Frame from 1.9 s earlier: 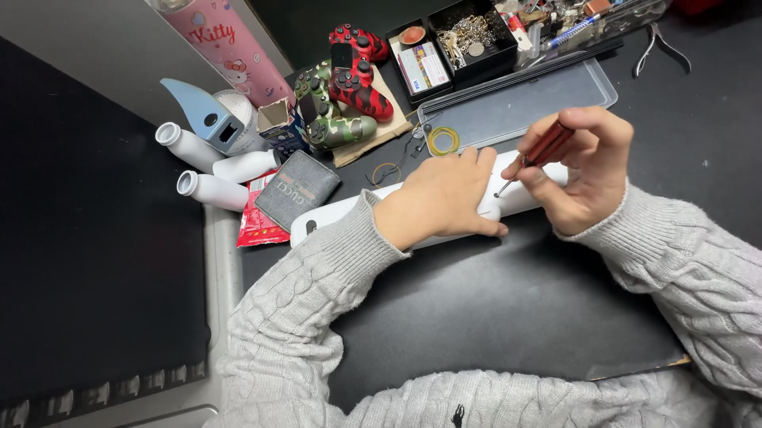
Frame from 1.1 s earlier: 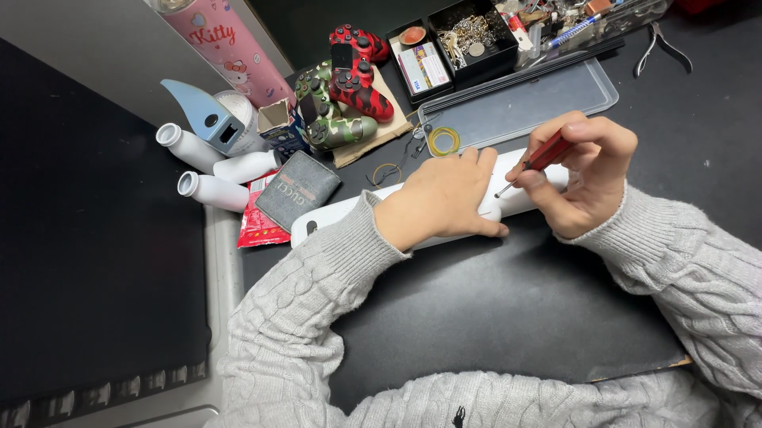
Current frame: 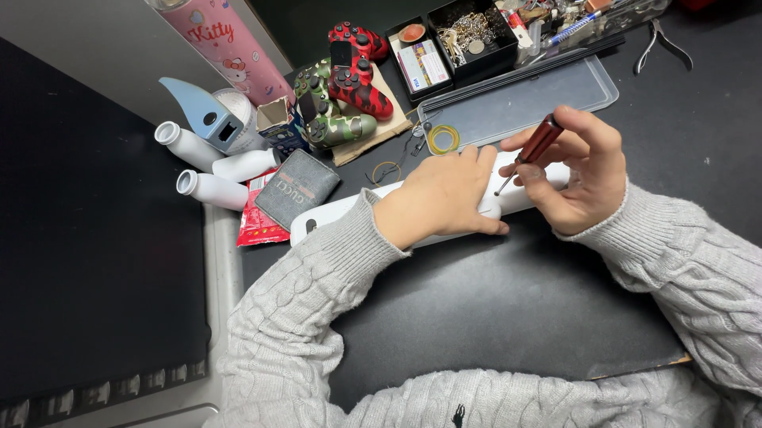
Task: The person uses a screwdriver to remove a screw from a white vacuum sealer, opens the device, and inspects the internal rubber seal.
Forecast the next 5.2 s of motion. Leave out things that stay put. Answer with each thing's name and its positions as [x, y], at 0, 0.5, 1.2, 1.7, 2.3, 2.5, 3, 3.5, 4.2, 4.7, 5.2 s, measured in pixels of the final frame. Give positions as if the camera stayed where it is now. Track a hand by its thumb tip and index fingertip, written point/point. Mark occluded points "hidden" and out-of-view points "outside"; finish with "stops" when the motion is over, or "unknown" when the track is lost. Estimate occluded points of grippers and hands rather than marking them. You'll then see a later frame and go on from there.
left hand: [508, 234]/[485, 173] [510, 234]/[485, 173] [515, 233]/[490, 169] [515, 199]/[506, 175] [511, 196]/[502, 186] [510, 196]/[503, 186] [511, 196]/[499, 188] stops
right hand: [521, 169]/[558, 116] [513, 170]/[567, 129] [520, 165]/[570, 112] [535, 161]/[572, 108] [519, 169]/[577, 111] [545, 159]/[577, 112] [523, 168]/[574, 112] [546, 166]/[581, 120] [517, 162]/[584, 128] [539, 161]/[577, 115] [523, 164]/[580, 122]

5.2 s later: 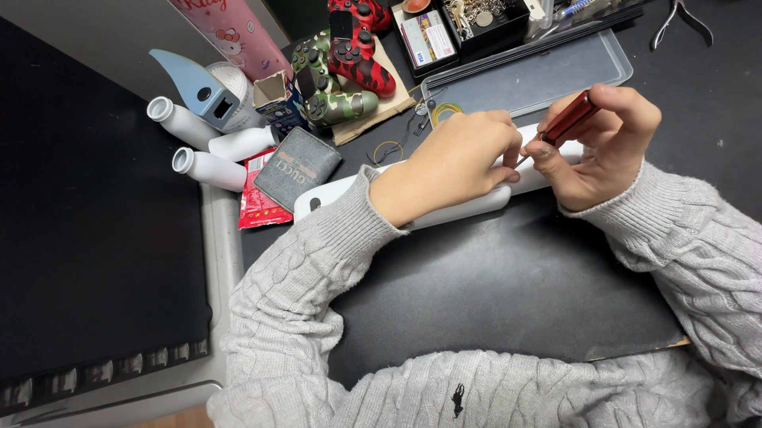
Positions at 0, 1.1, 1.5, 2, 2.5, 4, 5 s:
red-handled screwdriver: [552, 132] [552, 133] [554, 133] [550, 131] [550, 131] [534, 137] [538, 137]
left hand: [517, 177]/[504, 170] [513, 177]/[504, 169] [515, 176]/[503, 171] [514, 175]/[505, 168] [512, 176]/[506, 171] [510, 178]/[503, 165] [514, 186]/[507, 148]
right hand: [532, 144]/[596, 98] [549, 143]/[594, 97] [530, 147]/[594, 97] [528, 149]/[595, 82] [554, 137]/[588, 88] [550, 129]/[573, 109] [524, 143]/[565, 102]

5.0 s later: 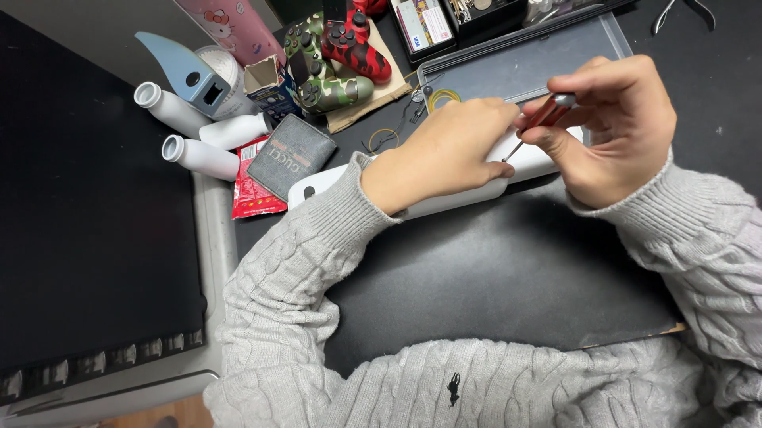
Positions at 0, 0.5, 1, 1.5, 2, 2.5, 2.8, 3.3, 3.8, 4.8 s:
red-handled screwdriver: [538, 122] outside [596, 30] [592, 29] [589, 29] [595, 37] [599, 81] [599, 107] [605, 107] [614, 68]
left hand: [513, 174]/[506, 135] [516, 186]/[512, 109] [515, 184]/[511, 115] [516, 183]/[510, 115] [516, 183]/[511, 113] [518, 182]/[510, 115] [518, 177]/[508, 122] [515, 168]/[504, 109] stops
right hand: [524, 129]/[567, 85] outside [547, 37]/[574, 37] [542, 32]/[564, 33] [538, 31]/[562, 32] [553, 28]/[560, 31] [553, 73]/[558, 80] [539, 111]/[549, 112] [542, 128]/[544, 120] [618, 71]/[629, 28]

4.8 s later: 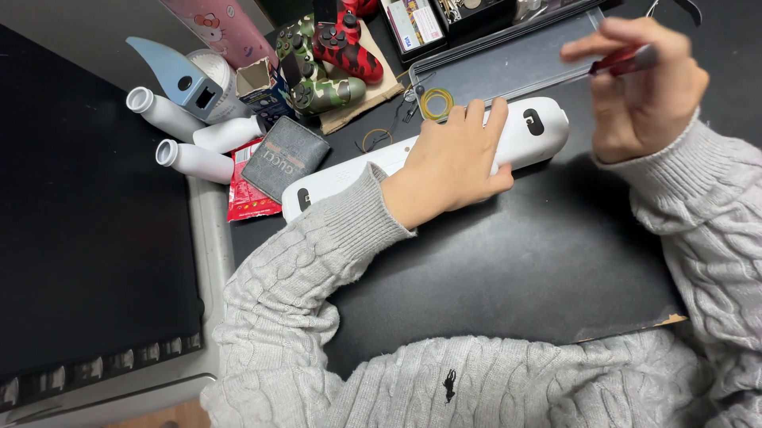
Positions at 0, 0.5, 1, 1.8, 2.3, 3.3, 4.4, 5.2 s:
red-handled screwdriver: [599, 67] [604, 69] [598, 68] [592, 74] [589, 70] stops
right hand: [603, 69]/[613, 27] [610, 75]/[628, 29] [586, 74]/[637, 18] [566, 82]/[641, 25] [557, 75]/[644, 27] [596, 74]/[643, 12] [561, 77]/[639, 20] [571, 70]/[643, 6]

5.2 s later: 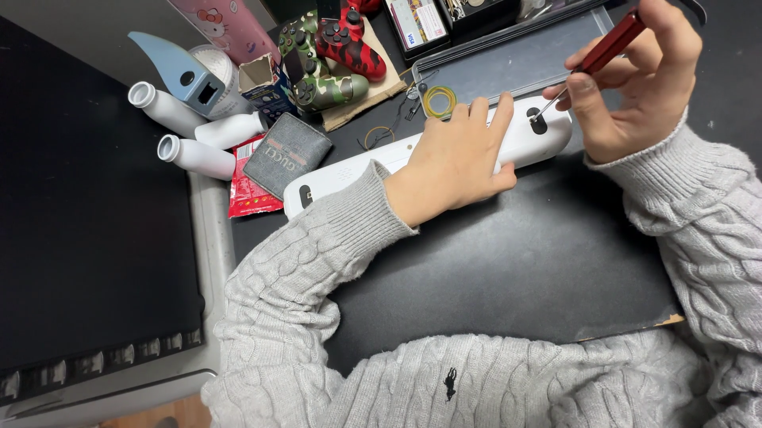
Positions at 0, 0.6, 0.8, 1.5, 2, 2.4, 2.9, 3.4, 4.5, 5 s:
red-handled screwdriver: [589, 64] [593, 70] [591, 70] [585, 70] [592, 73] [591, 68] [595, 76] [589, 71] [570, 58] [581, 63]
right hand: [576, 67]/[649, 3] [585, 79]/[646, 14] [594, 80]/[648, 10] [562, 81]/[639, 25] [570, 78]/[647, 34] [572, 74]/[658, 11] [583, 84]/[646, 23] [557, 79]/[644, 27] [575, 54]/[604, 13] [604, 44]/[637, 5]

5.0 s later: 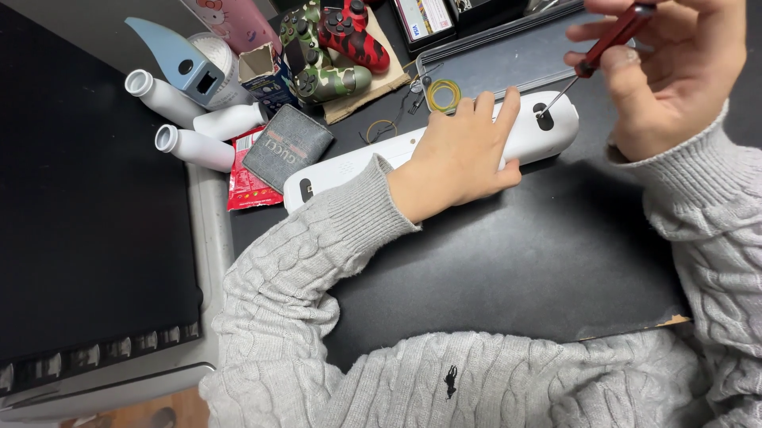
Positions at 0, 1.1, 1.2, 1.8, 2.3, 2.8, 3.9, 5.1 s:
red-handled screwdriver: [593, 57] [601, 68] [597, 67] [589, 62] [599, 58] [596, 25] [565, 50] [565, 50]
white vacuum sealer: [431, 153] [431, 154] [431, 154] [431, 155] [431, 154] [434, 155] [511, 183] [529, 143]
left hand: [516, 162]/[510, 92] [517, 162]/[511, 93] [516, 163]/[511, 93] [518, 163]/[512, 92] [516, 163]/[510, 94] [477, 198]/[486, 102] [547, 190]/[609, 166] [409, 119]/[377, 127]
right hand: [616, 38]/outside [573, 71]/[640, 14] [614, 54]/[638, 8] [579, 56]/[653, 5] [607, 46]/outside [605, 14]/[626, 6] [571, 116]/[560, 99] [602, 65]/[594, 55]

